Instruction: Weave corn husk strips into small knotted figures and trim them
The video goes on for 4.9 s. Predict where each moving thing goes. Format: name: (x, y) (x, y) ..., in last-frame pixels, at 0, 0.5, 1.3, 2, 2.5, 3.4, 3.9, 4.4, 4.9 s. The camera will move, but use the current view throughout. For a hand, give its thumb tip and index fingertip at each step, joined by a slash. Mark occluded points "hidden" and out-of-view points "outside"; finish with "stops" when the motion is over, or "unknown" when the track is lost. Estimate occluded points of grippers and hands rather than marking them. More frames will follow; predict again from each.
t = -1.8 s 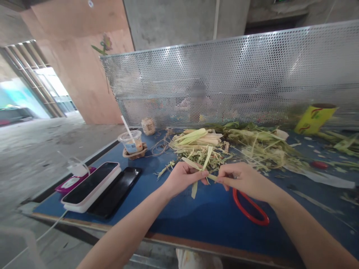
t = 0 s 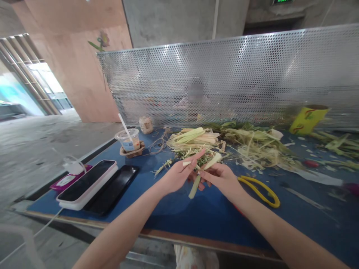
pale green knotted corn husk strips: (200, 173) (203, 169) (204, 172) (200, 171) (197, 171) (204, 171) (203, 166) (204, 168) (197, 168)
left hand: (199, 161)/(202, 150) (206, 180)/(203, 157) (211, 173)/(211, 175) (198, 160)/(203, 151) (196, 161)/(199, 151) (205, 176)/(199, 151) (203, 172)/(202, 155) (208, 170)/(209, 172) (203, 167)/(200, 170)
right hand: (198, 172)/(201, 178) (203, 169)/(205, 166) (207, 165)/(209, 169) (200, 172)/(200, 169) (196, 176)/(195, 175) (203, 169)/(204, 172) (210, 159)/(203, 157) (209, 161)/(202, 156) (202, 173)/(204, 180)

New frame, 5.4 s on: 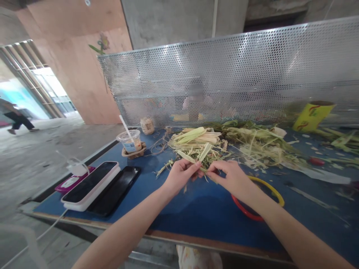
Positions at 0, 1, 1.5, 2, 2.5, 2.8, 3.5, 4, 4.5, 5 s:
pale green knotted corn husk strips: (200, 167) (200, 166) (199, 166) (200, 169) (202, 169) (205, 170) (208, 172) (200, 174) (210, 177) (206, 180)
left hand: (202, 161)/(202, 169) (203, 169)/(200, 162) (200, 166)/(199, 169) (203, 170)/(202, 173) (206, 170)/(204, 173) (209, 175)/(209, 175) (211, 175)/(210, 180) (212, 179)/(210, 181) (211, 178)/(210, 188) (210, 178)/(211, 186)
right hand: (208, 171)/(209, 174) (207, 165)/(206, 166) (212, 174)/(201, 170) (213, 177)/(203, 176) (206, 168)/(210, 172) (206, 167)/(211, 169) (210, 169)/(213, 171) (207, 174)/(199, 171) (206, 169)/(203, 163) (213, 181)/(204, 182)

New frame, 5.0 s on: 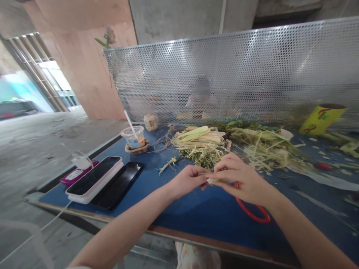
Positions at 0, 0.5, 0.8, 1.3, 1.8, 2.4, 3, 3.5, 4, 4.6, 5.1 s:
pale green knotted corn husk strips: (211, 179) (213, 179) (213, 184) (211, 185) (208, 180) (207, 170) (204, 163) (211, 168) (212, 168) (215, 165) (212, 165)
left hand: (216, 177)/(216, 185) (215, 174)/(211, 187) (214, 177)/(209, 188) (208, 183)/(208, 190) (210, 178)/(206, 186) (212, 166)/(206, 176) (200, 154)/(199, 162) (210, 165)/(211, 163) (207, 164)/(208, 169) (204, 163)/(205, 171) (200, 161)/(199, 168)
right hand: (219, 181)/(209, 181) (219, 181)/(214, 184) (217, 186)/(212, 188) (216, 188)/(213, 194) (215, 185)/(204, 183) (210, 188)/(204, 189) (211, 178)/(214, 173) (214, 163)/(209, 160) (217, 156)/(220, 164) (234, 150)/(230, 161) (223, 156)/(230, 163)

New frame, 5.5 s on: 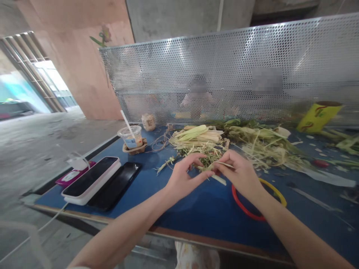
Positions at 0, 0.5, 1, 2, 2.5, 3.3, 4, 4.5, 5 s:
pale green knotted corn husk strips: (211, 169) (212, 168) (210, 169) (213, 163) (211, 162) (205, 166) (204, 163) (207, 166) (207, 164)
left hand: (210, 170)/(207, 160) (212, 172)/(212, 169) (205, 168)/(208, 162) (209, 171)/(202, 151) (206, 168)/(204, 162) (212, 172)/(210, 169) (202, 158)/(205, 171) (202, 158)/(209, 157) (204, 161)/(210, 162)
right hand: (214, 163)/(221, 167) (217, 159)/(225, 167) (205, 175)/(205, 168) (211, 164)/(213, 162) (213, 161)/(214, 164) (210, 166)/(209, 153) (213, 161)/(209, 156) (209, 163)/(209, 167) (207, 162)/(211, 164)

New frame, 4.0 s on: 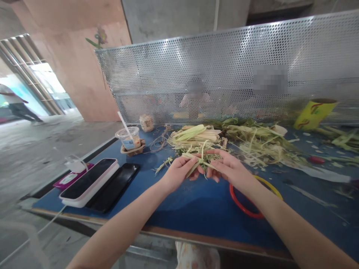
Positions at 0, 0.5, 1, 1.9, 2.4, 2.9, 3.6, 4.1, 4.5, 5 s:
pale green knotted corn husk strips: (201, 162) (205, 165) (204, 163) (207, 166) (202, 166) (199, 165) (196, 166) (197, 161) (200, 165) (201, 167)
left hand: (199, 157)/(202, 170) (199, 157)/(206, 157) (201, 160)/(207, 161) (206, 177)/(209, 161) (208, 171)/(206, 171) (203, 163)/(203, 166) (201, 165)/(202, 165) (201, 164)/(199, 159) (203, 167)/(200, 161) (203, 169)/(203, 168)
right hand: (210, 160)/(207, 155) (206, 162)/(207, 166) (204, 162)/(208, 163) (207, 162)/(211, 166) (205, 164)/(206, 165) (213, 158)/(210, 155) (203, 175)/(195, 178) (207, 166)/(202, 164) (208, 163)/(213, 158) (212, 173)/(202, 171)

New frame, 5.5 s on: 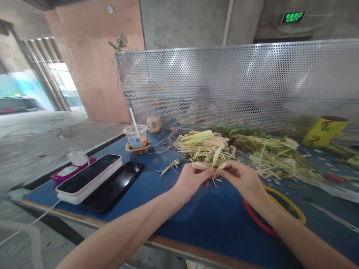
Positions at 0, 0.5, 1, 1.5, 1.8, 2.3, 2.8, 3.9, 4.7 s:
pale green knotted corn husk strips: (214, 169) (212, 169) (215, 170) (217, 170) (218, 169) (220, 168) (223, 173) (221, 167) (219, 177)
left hand: (220, 170)/(218, 170) (217, 167)/(215, 164) (221, 174)/(221, 174) (223, 173)/(220, 167) (223, 171)/(220, 170) (223, 170)/(224, 174) (225, 173)/(223, 178) (223, 175)/(226, 175) (230, 176)/(229, 182)
right hand: (218, 170)/(218, 172) (223, 175)/(217, 176) (222, 170)/(221, 170) (223, 170)/(223, 170) (221, 168)/(227, 165) (227, 168)/(228, 167) (232, 174)/(225, 176) (224, 169)/(225, 166) (232, 182)/(220, 185)

